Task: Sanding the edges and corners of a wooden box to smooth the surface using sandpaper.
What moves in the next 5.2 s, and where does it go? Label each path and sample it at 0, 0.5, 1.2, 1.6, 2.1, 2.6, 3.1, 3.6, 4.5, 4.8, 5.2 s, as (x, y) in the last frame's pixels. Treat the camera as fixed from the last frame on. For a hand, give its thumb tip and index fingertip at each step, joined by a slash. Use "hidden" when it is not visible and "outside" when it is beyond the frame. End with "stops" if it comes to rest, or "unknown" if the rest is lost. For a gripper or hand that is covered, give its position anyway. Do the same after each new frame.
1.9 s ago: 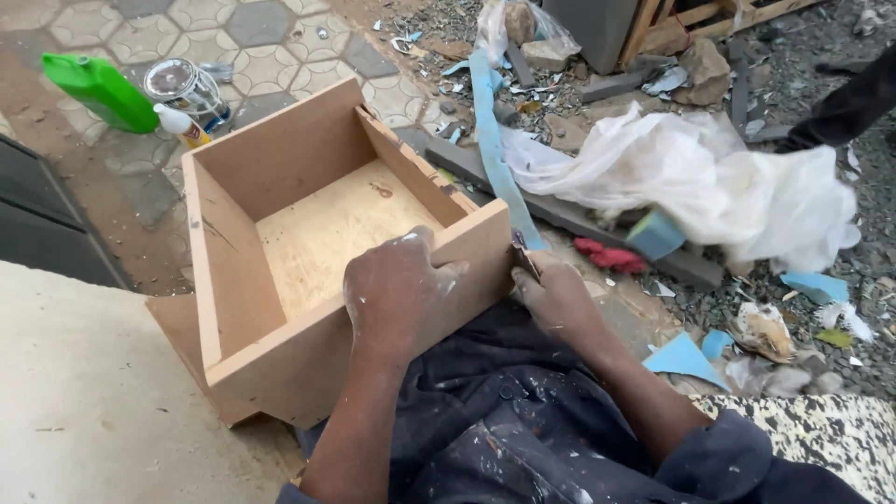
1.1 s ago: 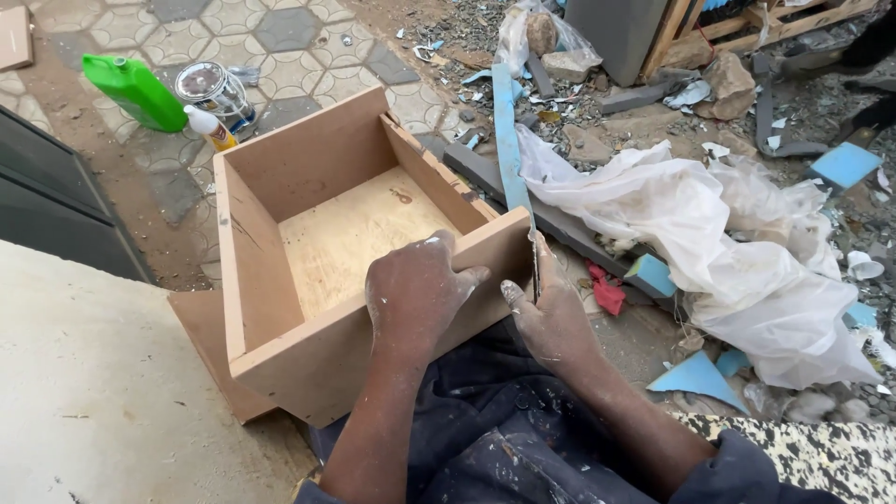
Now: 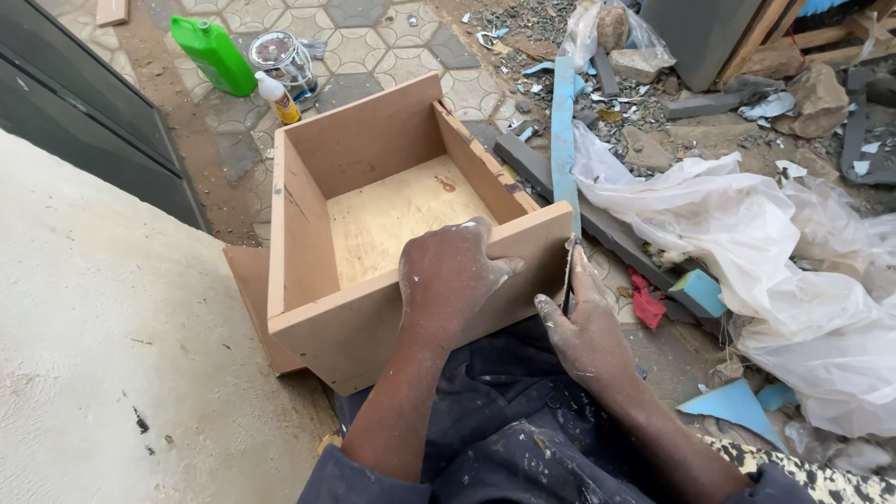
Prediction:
open wooden box: (410, 234) (410, 233) (410, 228) (406, 230) (406, 232) (402, 230) (401, 230) (403, 226) (395, 225) (395, 225) (389, 231)
folded dark sandpaper: (568, 276) (570, 279) (562, 272) (562, 225) (602, 245) (580, 267) (587, 275) (564, 245) (559, 233) (562, 204) (559, 258)
left hand: (509, 265)/(480, 252) (510, 268)/(480, 250) (502, 269)/(478, 246) (504, 271)/(474, 255) (503, 267)/(474, 254) (499, 266)/(471, 245) (499, 267)/(473, 254) (498, 266)/(475, 256) (490, 267)/(469, 259) (490, 272)/(473, 257) (484, 271)/(468, 262)
right hand: (538, 302)/(574, 246) (536, 303)/(575, 244) (532, 298)/(579, 254) (532, 269)/(573, 208) (596, 256)/(619, 233) (584, 267)/(598, 236) (599, 242)/(602, 213) (526, 252)/(587, 211) (525, 232)/(584, 191) (540, 197)/(579, 157) (540, 250)/(568, 226)

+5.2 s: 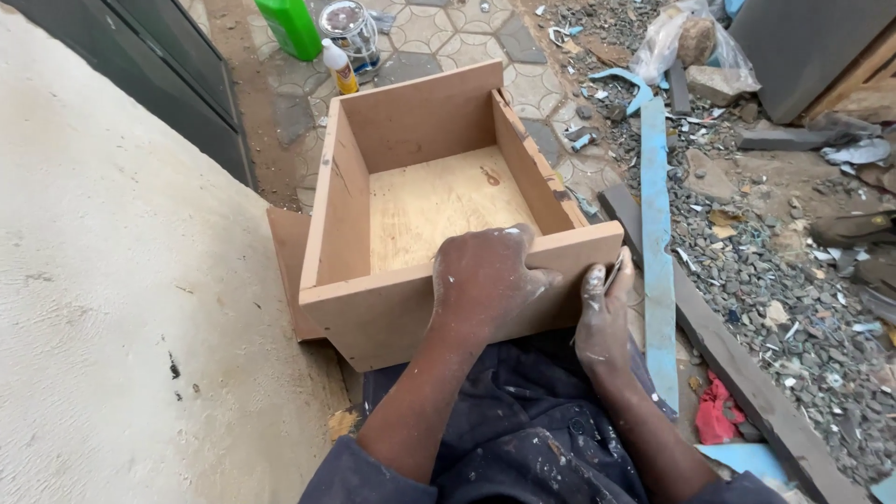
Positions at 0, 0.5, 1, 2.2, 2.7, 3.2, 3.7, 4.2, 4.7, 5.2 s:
open wooden box: (448, 217) (470, 213) (543, 188) (478, 189) (477, 216) (478, 201) (468, 195) (474, 201) stops
folded dark sandpaper: (613, 274) (643, 244) (695, 277) (672, 158) (649, 261) (656, 234) (632, 268) (661, 212) (650, 236) (638, 276)
left hand: (536, 274)/(521, 261) (553, 279)/(539, 265) (595, 269)/(592, 262) (600, 247)/(565, 242) (588, 261)/(554, 247) (594, 260)/(554, 242) (588, 250)/(544, 244) (587, 253)/(547, 237) (584, 254)/(548, 236) (579, 259)/(547, 239)
right hand: (597, 263)/(628, 243) (605, 229)/(680, 210) (662, 255)/(738, 261) (664, 167)/(663, 130) (624, 260)/(630, 257) (644, 237)/(636, 235) (623, 284)/(627, 253) (645, 221)/(646, 199) (649, 231)/(637, 219) (632, 279)/(626, 268)

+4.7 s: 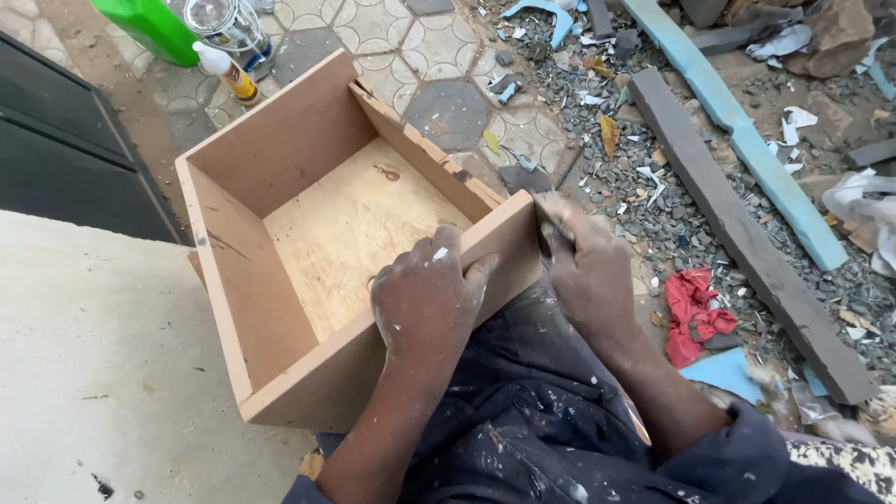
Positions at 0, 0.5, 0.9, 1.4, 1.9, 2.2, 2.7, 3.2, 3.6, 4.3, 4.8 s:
folded dark sandpaper: (552, 230) (554, 267) (548, 262) (548, 271) (543, 308) (586, 278) (560, 262) (551, 266) (556, 256) (555, 260) (549, 260)
right hand: (548, 225)/(536, 212) (548, 273)/(541, 259) (542, 274)/(536, 257) (553, 285)/(535, 280) (540, 302)/(536, 296) (580, 269)/(577, 265) (566, 268)/(553, 262) (551, 275)/(545, 271) (564, 268)/(547, 255) (550, 263)/(553, 262) (549, 270)/(547, 279)

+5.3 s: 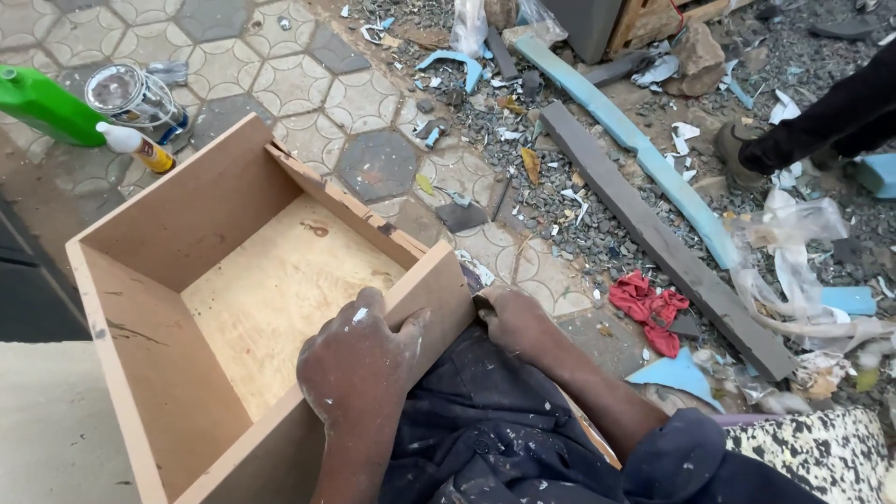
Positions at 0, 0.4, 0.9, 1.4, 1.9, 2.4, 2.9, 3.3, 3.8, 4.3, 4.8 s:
open wooden box: (270, 312) (267, 316) (267, 308) (272, 312) (268, 326) (265, 333) (267, 338) (264, 337) (256, 335) (265, 337) (262, 347)
folded dark sandpaper: (483, 307) (481, 291) (488, 296) (487, 311) (492, 291) (478, 315) (467, 264) (488, 282) (480, 315) (461, 272) (440, 266)
left hand: (419, 321)/(373, 324) (418, 318)/(374, 318) (422, 319)/(374, 322) (422, 322)/(377, 324) (416, 327)/(382, 324) (412, 334)/(382, 331) (409, 340)/(385, 328) (408, 334)/(384, 332) (408, 337)/(378, 334) (408, 338)/(384, 335) (414, 344)/(386, 338)
right hand: (485, 314)/(481, 311) (485, 300)/(483, 317) (479, 302)/(483, 314) (495, 324)/(487, 317) (490, 301)/(480, 298) (470, 331)/(475, 330) (459, 294)/(452, 284) (484, 301)/(466, 288) (482, 328)/(477, 323) (471, 302)/(457, 242) (469, 289)/(439, 276)

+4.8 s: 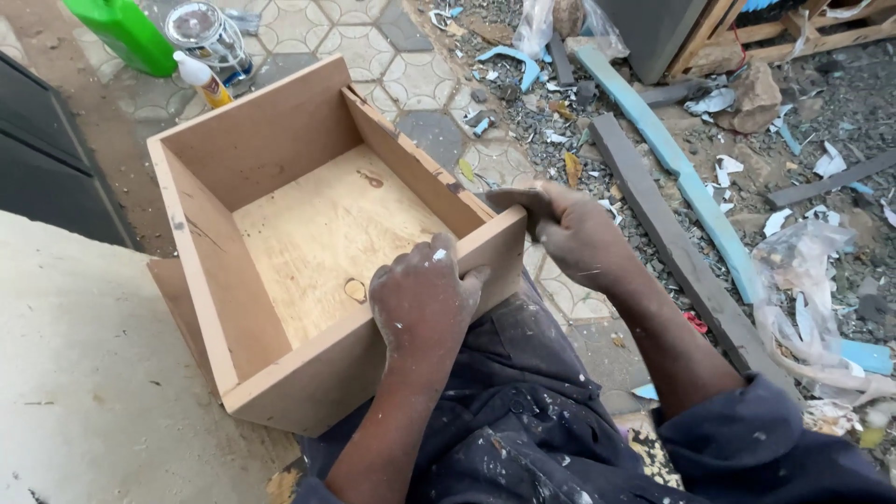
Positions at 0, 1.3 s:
folded dark sandpaper: (514, 204) (523, 240)
left hand: (467, 276)/(443, 264) (469, 245)/(439, 259)
right hand: (536, 232)/(511, 215) (496, 274)/(516, 235)

